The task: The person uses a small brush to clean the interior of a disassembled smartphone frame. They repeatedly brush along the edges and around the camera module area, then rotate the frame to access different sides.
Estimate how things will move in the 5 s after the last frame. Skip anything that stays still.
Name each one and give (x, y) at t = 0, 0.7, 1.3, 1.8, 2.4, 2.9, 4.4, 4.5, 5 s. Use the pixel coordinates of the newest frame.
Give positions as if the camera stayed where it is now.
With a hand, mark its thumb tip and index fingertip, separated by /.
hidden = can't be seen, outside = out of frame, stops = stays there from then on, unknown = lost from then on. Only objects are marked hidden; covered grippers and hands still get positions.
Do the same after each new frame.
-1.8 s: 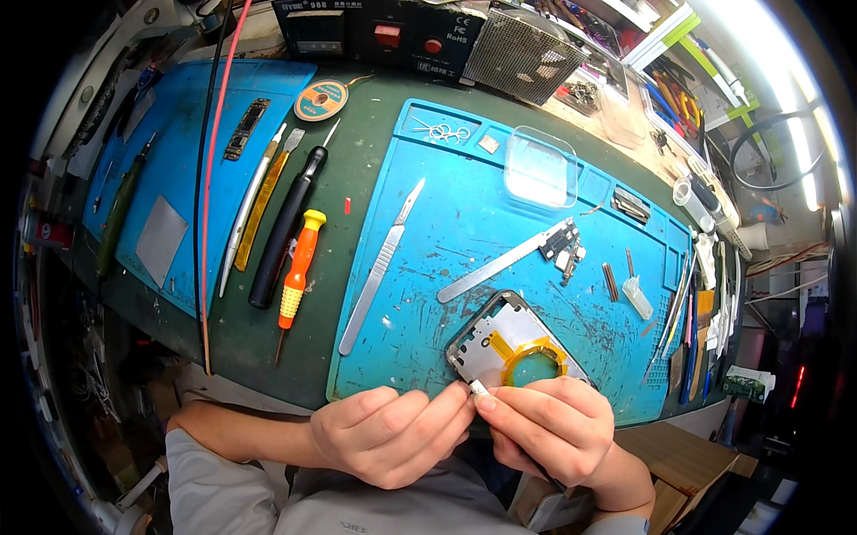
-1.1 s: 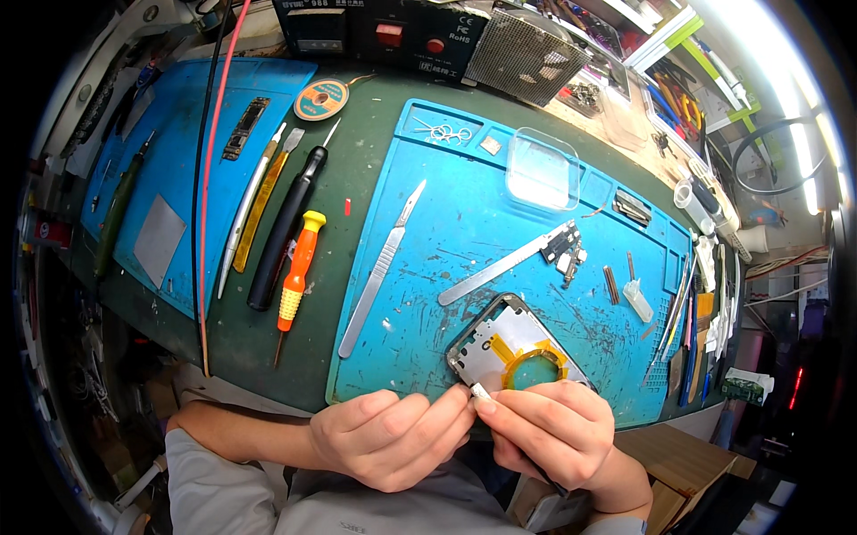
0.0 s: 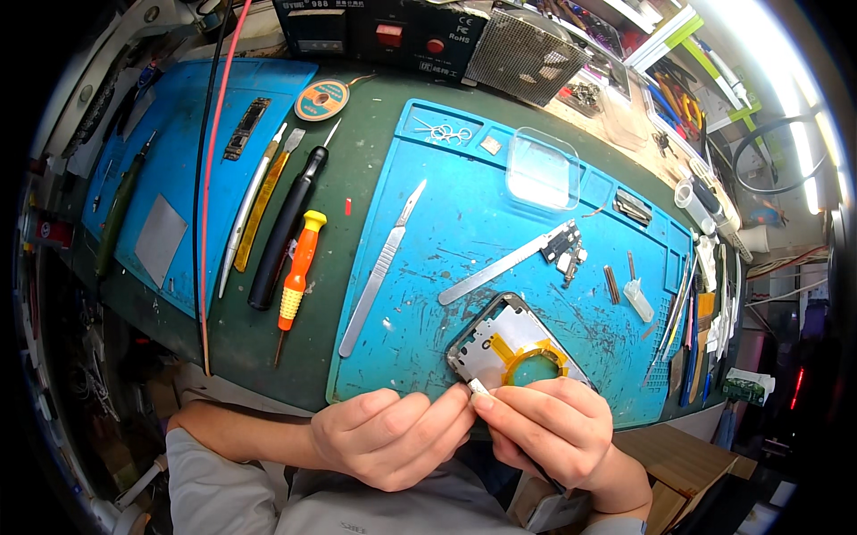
right hand: (491, 422)/(479, 400) (491, 421)/(477, 401) (496, 418)/(482, 392) (498, 418)/(483, 392) (497, 416)/(481, 388) (502, 415)/(486, 388) (493, 415)/(481, 384) (491, 412)/(481, 382) (496, 404)/(487, 381)

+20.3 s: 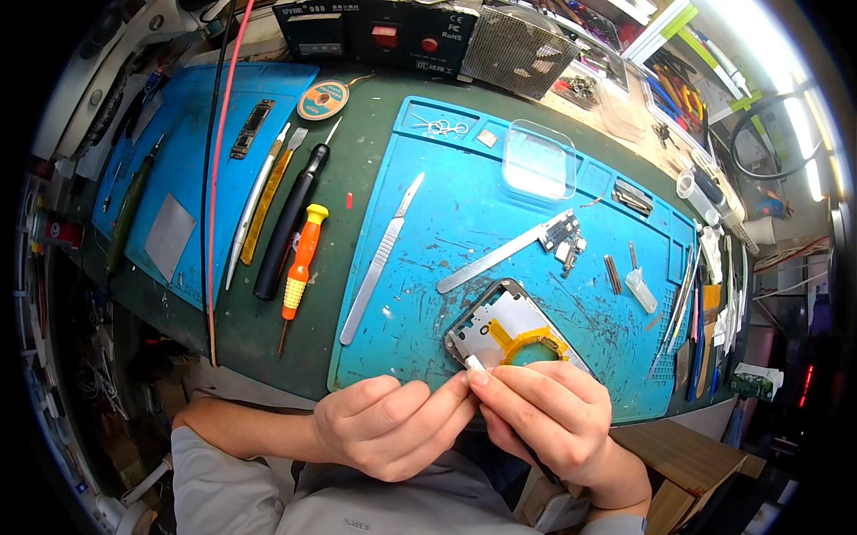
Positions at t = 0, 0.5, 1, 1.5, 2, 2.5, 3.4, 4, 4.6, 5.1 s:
small black-handled brush with white tip: (516, 431) (516, 428) (629, 430) (572, 457) (540, 472) stops
smartphone frame with yellow ring: (532, 358) (532, 358) (534, 369) (562, 371) (565, 361) stops
left hand: (445, 413)/(457, 394) (446, 415)/(458, 394) (445, 370)/(534, 259) (502, 421)/(523, 310) (473, 410)/(496, 320) (473, 417)/(494, 325) (471, 420)/(492, 324) (478, 420)/(505, 328) (475, 421)/(493, 322) (470, 418)/(493, 322)
right hand: (492, 405)/(480, 374) (489, 397)/(478, 372) (611, 425)/(627, 402) (547, 438)/(555, 424) (510, 445)/(515, 430) stops

